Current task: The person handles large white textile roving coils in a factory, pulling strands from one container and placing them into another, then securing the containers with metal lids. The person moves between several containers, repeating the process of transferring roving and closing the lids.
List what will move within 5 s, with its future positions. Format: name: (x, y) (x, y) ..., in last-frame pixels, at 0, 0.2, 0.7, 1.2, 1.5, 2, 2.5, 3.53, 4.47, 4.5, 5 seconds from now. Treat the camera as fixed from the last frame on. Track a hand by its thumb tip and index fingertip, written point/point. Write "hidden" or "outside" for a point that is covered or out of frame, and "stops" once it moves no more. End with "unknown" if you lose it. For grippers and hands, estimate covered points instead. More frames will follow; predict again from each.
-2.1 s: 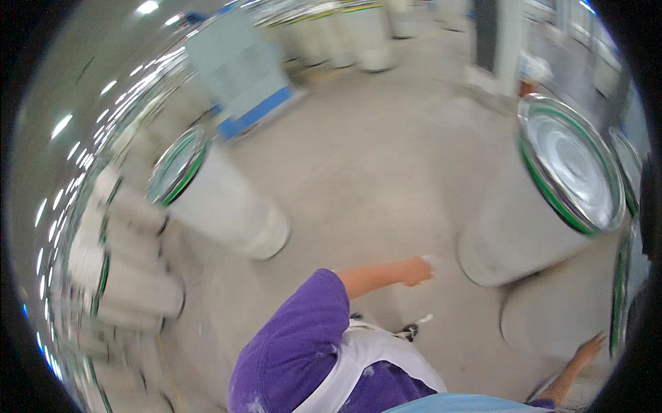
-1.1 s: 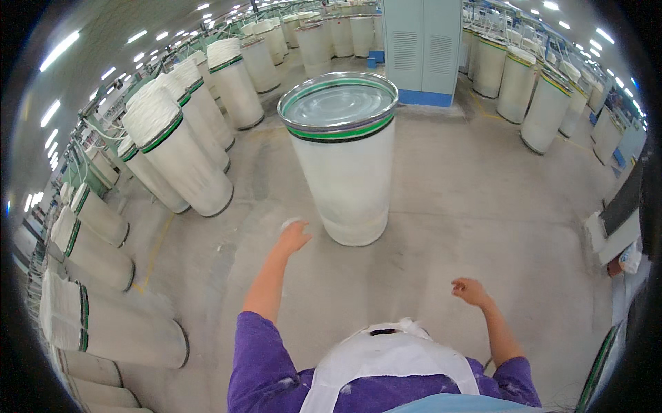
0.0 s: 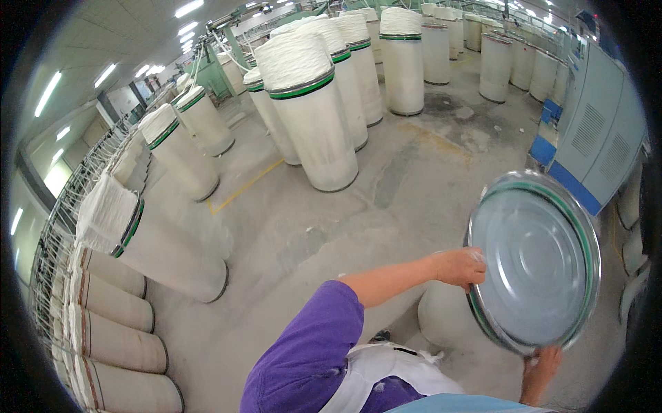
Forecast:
empty white can with green band: (507, 277) (508, 314) (518, 385) outside outside hidden hidden hidden hidden hidden hidden
left hand: (463, 294)/(472, 281) (470, 273)/(481, 262) (373, 288)/(382, 279) (324, 289)/(321, 287) (400, 231)/(397, 232) (414, 189)/(408, 192) (439, 121)/(437, 124) (445, 76)/(443, 79) (442, 58)/(442, 59) stops
right hand: (528, 367)/(538, 358) (474, 399)/(483, 393) (519, 386)/(531, 383) (515, 401)/(525, 397) (516, 345)/(518, 346) (492, 159)/(492, 160) (505, 179)/(507, 184) (488, 96)/(488, 98) (473, 67)/(473, 69) (474, 67)/(474, 69) (474, 56)/(474, 57)

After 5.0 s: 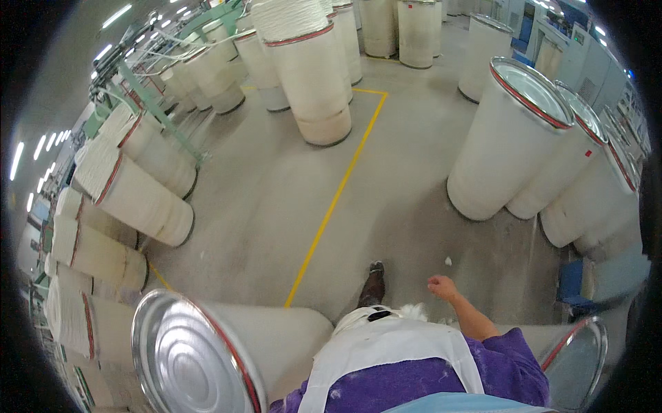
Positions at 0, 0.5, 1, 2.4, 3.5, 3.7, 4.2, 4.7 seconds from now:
left hand: (320, 366)/(320, 365) (342, 161)/(339, 162) (356, 149)/(353, 154) (413, 52)/(411, 54) (449, 35)/(447, 37) (457, 28)/(456, 29) (446, 30)/(445, 31) (444, 20)/(443, 20)
right hand: (432, 286)/(432, 282) (459, 241)/(460, 243) (450, 138)/(450, 141) (457, 57)/(458, 60) (481, 49)/(481, 51) (481, 48)/(482, 49) (476, 32)/(476, 33) (471, 33)/(471, 34)

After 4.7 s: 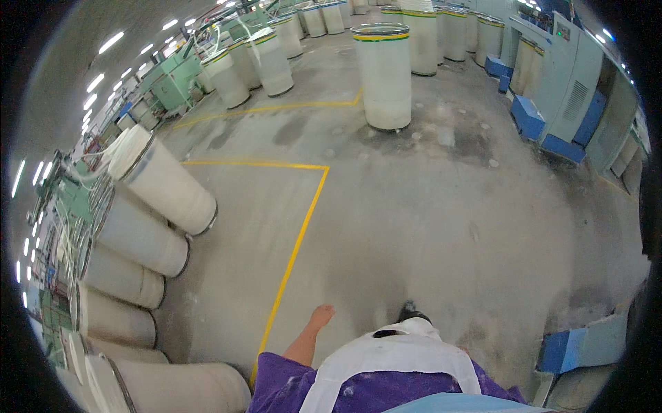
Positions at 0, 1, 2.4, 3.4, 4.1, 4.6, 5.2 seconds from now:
empty white can with yellow and green bands: (385, 77) (385, 77) (400, 55) (434, 48) (447, 31) stops
left hand: (332, 313)/(332, 308) (354, 150)/(352, 150) (374, 36)/(373, 35) (346, 66)/(343, 68) (366, 47)/(365, 49) (366, 52)/(363, 56) (363, 60)/(362, 63)
right hand: (445, 352)/(446, 346) (446, 169)/(447, 168) (397, 35)/(399, 37) (415, 19)/(416, 19) (405, 15)/(407, 15) (412, 13)/(414, 13) (408, 17)/(410, 15)

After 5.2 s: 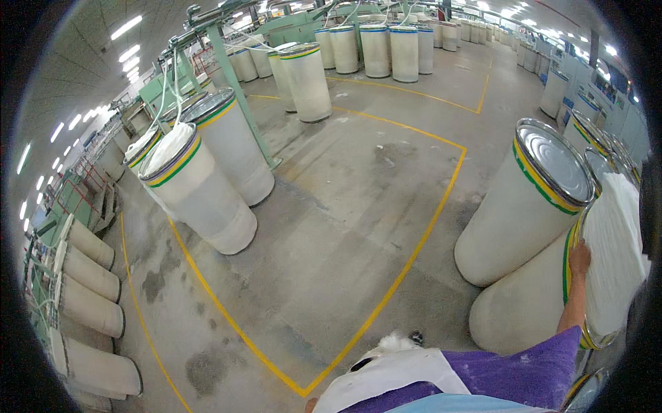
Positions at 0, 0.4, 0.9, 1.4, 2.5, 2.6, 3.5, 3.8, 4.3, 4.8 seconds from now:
yellow and green banded can heaped with roving: (559, 284) (550, 306) (519, 298) (488, 271) (266, 267) (244, 264) (129, 251) (116, 243) (108, 229) (102, 209)
left hand: (327, 394)/(322, 391) (294, 394)/(290, 393) (295, 367)/(296, 362) (265, 345)/(264, 345) (209, 359)/(210, 358) (206, 349)/(207, 348) (153, 355)/(155, 356) (141, 324)/(144, 324) (123, 302)/(124, 302) (118, 258)/(119, 259)
right hand: (575, 248)/(582, 243) (558, 307)/(572, 297) (538, 294)/(545, 303) (490, 244)/(502, 230) (254, 297)/(261, 286) (233, 291)/(241, 279) (132, 251)/(137, 244) (118, 245)/(122, 239) (114, 226)/(116, 222) (108, 212)/(110, 209)

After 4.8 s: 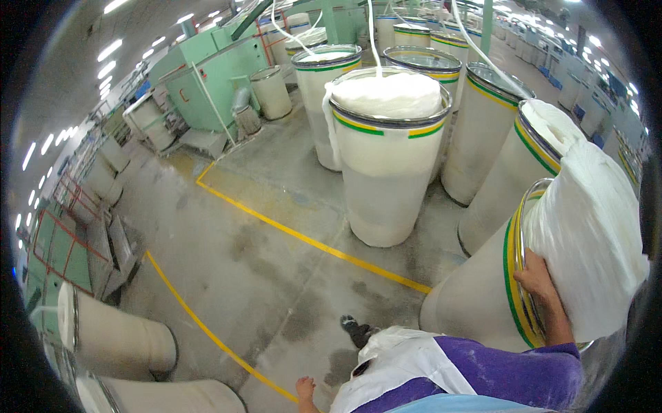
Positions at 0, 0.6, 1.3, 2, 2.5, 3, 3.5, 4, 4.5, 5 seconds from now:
yellow and green banded can heaped with roving: (538, 268) (417, 213) (310, 154) (313, 113) (326, 83) stops
left hand: (312, 379)/(311, 378) (258, 306)/(258, 308) (238, 207)/(239, 211) (317, 71)/(318, 63) (309, 65)/(306, 67) (285, 61)/(285, 62) (292, 58)/(290, 59) stops
right hand: (518, 274)/(521, 261) (399, 210)/(409, 202) (304, 157)/(318, 153) (310, 115)/(321, 106) (313, 40)/(318, 36) outside outside outside outside outside

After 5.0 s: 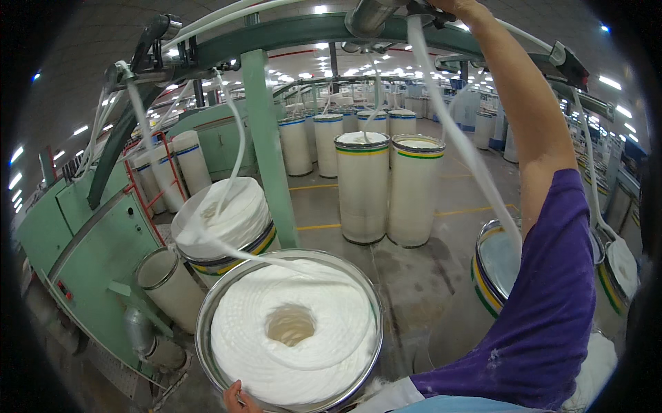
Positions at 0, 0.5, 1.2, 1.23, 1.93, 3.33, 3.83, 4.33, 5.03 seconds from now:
purple, yellow and green banded can of roving with dangling end: (594, 367) (594, 367) (594, 367) (594, 367) (594, 367) outside (542, 411) (554, 393) (554, 393)
empty can with purple, yellow and green bands: (484, 289) (484, 289) (484, 289) (484, 289) (484, 289) (504, 278) (504, 282) (505, 295) (510, 293)
left hand: (246, 391)/(238, 383) (247, 391)/(238, 383) (233, 387)/(216, 363) (228, 384)/(212, 359) (276, 412)/outside (477, 317)/(488, 299) (475, 282)/(480, 272) (482, 290)/(485, 279) (472, 282)/(477, 274)
right hand: outside outside outside/(390, 406) outside unknown

